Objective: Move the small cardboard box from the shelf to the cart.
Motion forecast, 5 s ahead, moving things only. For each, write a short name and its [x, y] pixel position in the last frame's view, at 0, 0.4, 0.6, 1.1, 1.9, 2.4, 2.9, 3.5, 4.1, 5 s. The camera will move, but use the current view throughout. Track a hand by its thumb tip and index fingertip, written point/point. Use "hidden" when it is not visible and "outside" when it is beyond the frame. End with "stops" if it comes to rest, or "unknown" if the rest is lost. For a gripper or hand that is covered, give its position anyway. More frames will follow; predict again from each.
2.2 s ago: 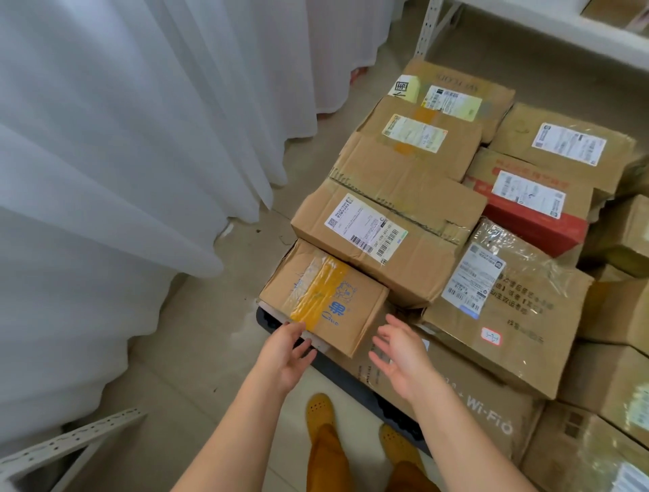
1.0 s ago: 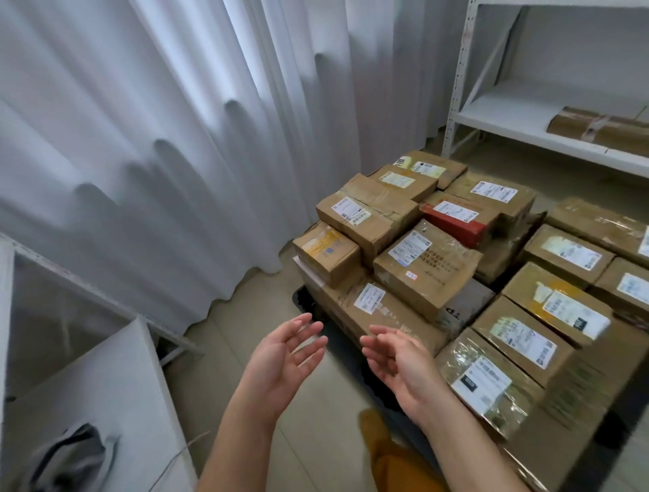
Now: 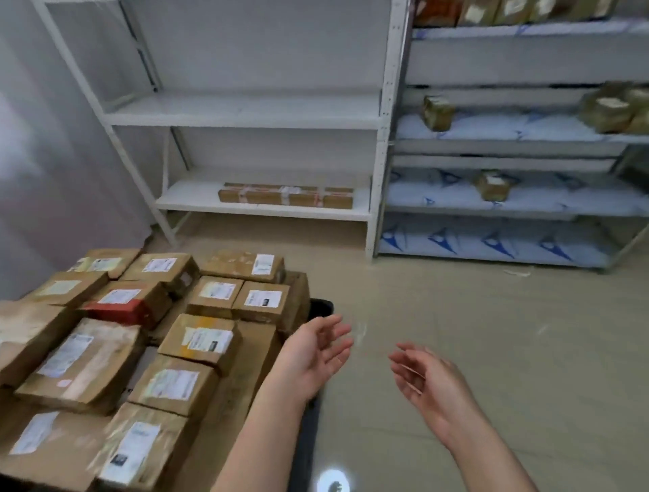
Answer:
small cardboard box with clear tape and white-blue label: [478, 12] [478, 12] [478, 12] [478, 12] [478, 12] [478, 12] [475, 3] [471, 7] [481, 10] outside
left hand: [333, 323]/[345, 320] [499, 237]/[504, 238] [524, 189]/[528, 190] [564, 115]/[570, 117] [515, 35]/[519, 34] [514, 14]/[517, 11] outside [489, 14]/[483, 3] [481, 5]/outside outside
right hand: [405, 356]/[395, 347] [568, 269]/[563, 258] [581, 209]/[577, 199] [611, 138]/[605, 132] [544, 52]/[540, 48] [549, 29]/[547, 24] outside [510, 20]/outside outside [519, 4]/outside

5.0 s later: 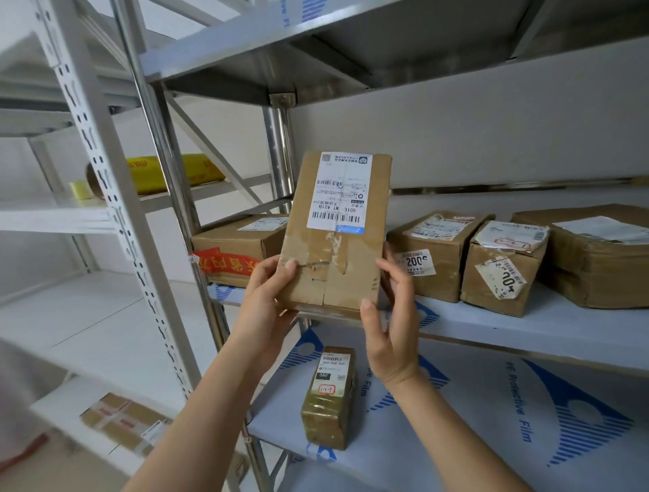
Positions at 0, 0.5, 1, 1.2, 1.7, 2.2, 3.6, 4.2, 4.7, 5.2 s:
small cardboard box with clear tape and white-blue label: [336, 231] [184, 316] outside hidden hidden hidden hidden hidden outside outside
left hand: [299, 264]/[298, 258] [136, 393]/[172, 374] unknown
right hand: [366, 292]/[374, 257] [221, 398]/[242, 334] outside unknown

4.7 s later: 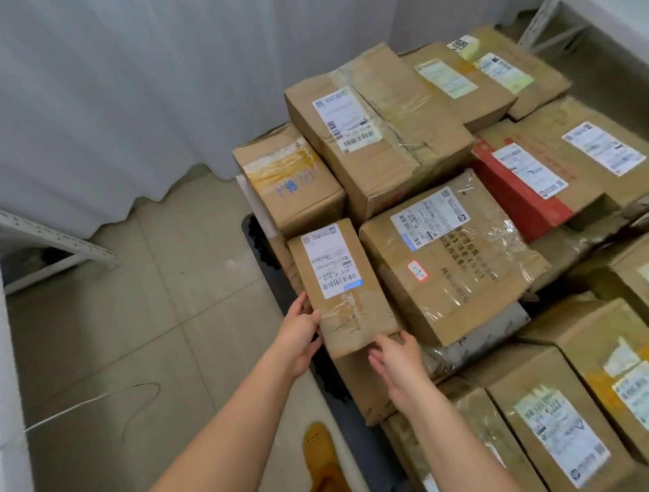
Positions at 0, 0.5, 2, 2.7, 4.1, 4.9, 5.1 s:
small cardboard box with clear tape and white-blue label: [342, 287] [346, 284] [348, 265] stops
left hand: [327, 315]/[312, 292] [335, 328]/[337, 300] unknown
right hand: [374, 337]/[397, 329] [392, 338]/[404, 320] unknown

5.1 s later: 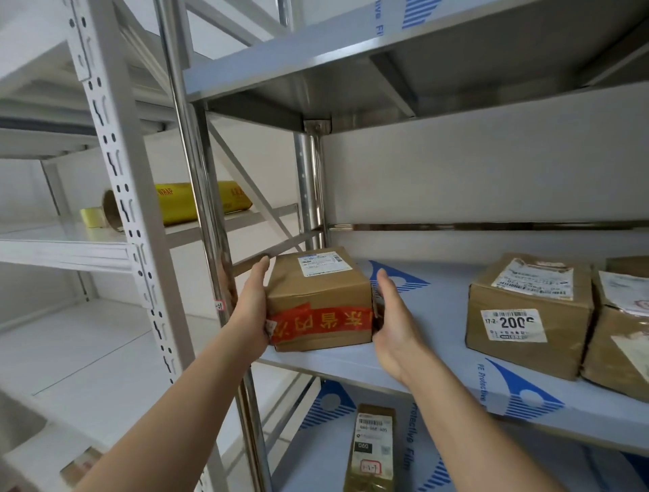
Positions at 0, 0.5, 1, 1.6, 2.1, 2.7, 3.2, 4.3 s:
cardboard box with red printed tape: [318, 299] [333, 277] [314, 285] outside hidden hidden hidden hidden
left hand: [273, 262]/[289, 286] [303, 279]/[304, 261] [272, 296]/[257, 271] unknown
right hand: [377, 272]/[354, 283] [384, 264]/[359, 272] [369, 312]/[369, 272] outside unknown

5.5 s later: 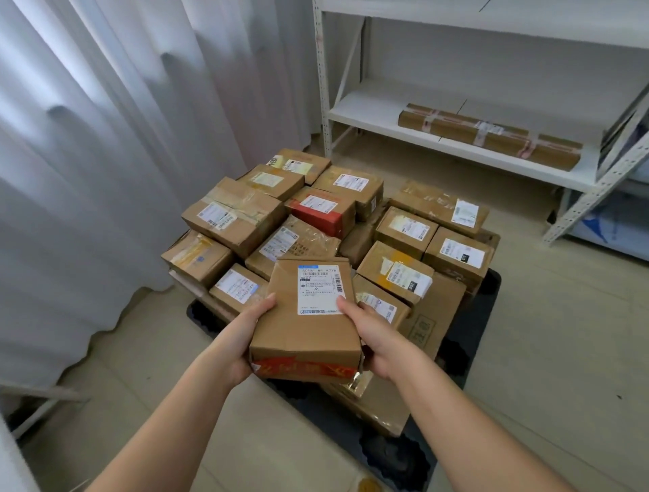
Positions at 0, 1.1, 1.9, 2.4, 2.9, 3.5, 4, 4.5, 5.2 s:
cardboard box with red printed tape: [307, 318] [381, 338] [451, 360] [403, 334] [352, 323] [250, 293] [244, 270] [262, 249] [292, 239]
left hand: [279, 298]/[282, 312] [345, 332]/[340, 339] [387, 345]/[387, 350] [376, 320]/[375, 339] [322, 311]/[329, 326] [221, 283]/[226, 295] [221, 271]/[229, 283] [235, 231]/[221, 235] [269, 228]/[266, 226]
right hand: [334, 299]/[341, 305] [402, 322]/[407, 326] [472, 353]/[492, 367] [423, 325]/[429, 324] [371, 317]/[378, 312] [265, 297]/[289, 302] [256, 268]/[282, 274] [278, 249]/[291, 255] [300, 254]/[309, 263]

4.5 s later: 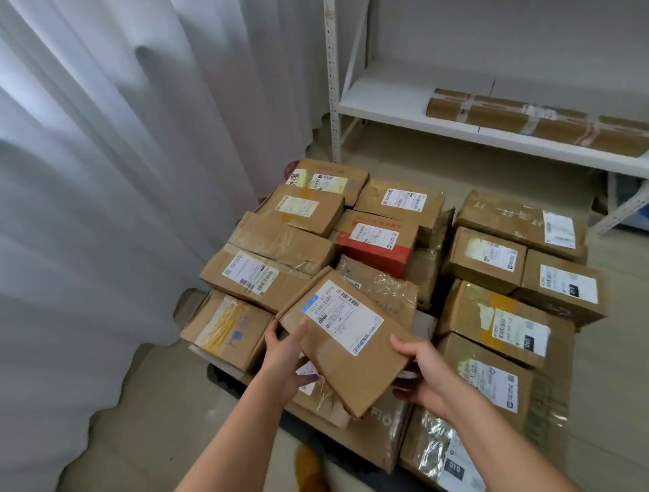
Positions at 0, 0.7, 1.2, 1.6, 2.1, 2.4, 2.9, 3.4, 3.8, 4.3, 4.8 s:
cardboard box with red printed tape: [348, 339] [367, 301] [346, 293] [344, 293] [346, 295] [346, 295] [346, 295] [346, 295] hidden hidden hidden
left hand: [309, 321]/[279, 319] [338, 293]/[326, 285] [317, 309]/[305, 303] [305, 304]/[297, 301] [306, 327]/[307, 323] [371, 386]/[369, 382] outside outside unknown
right hand: [382, 344]/[389, 340] [389, 326]/[397, 333] [347, 327]/[356, 336] [350, 329]/[352, 341] [377, 345]/[373, 346] [467, 375]/[462, 379] outside outside unknown

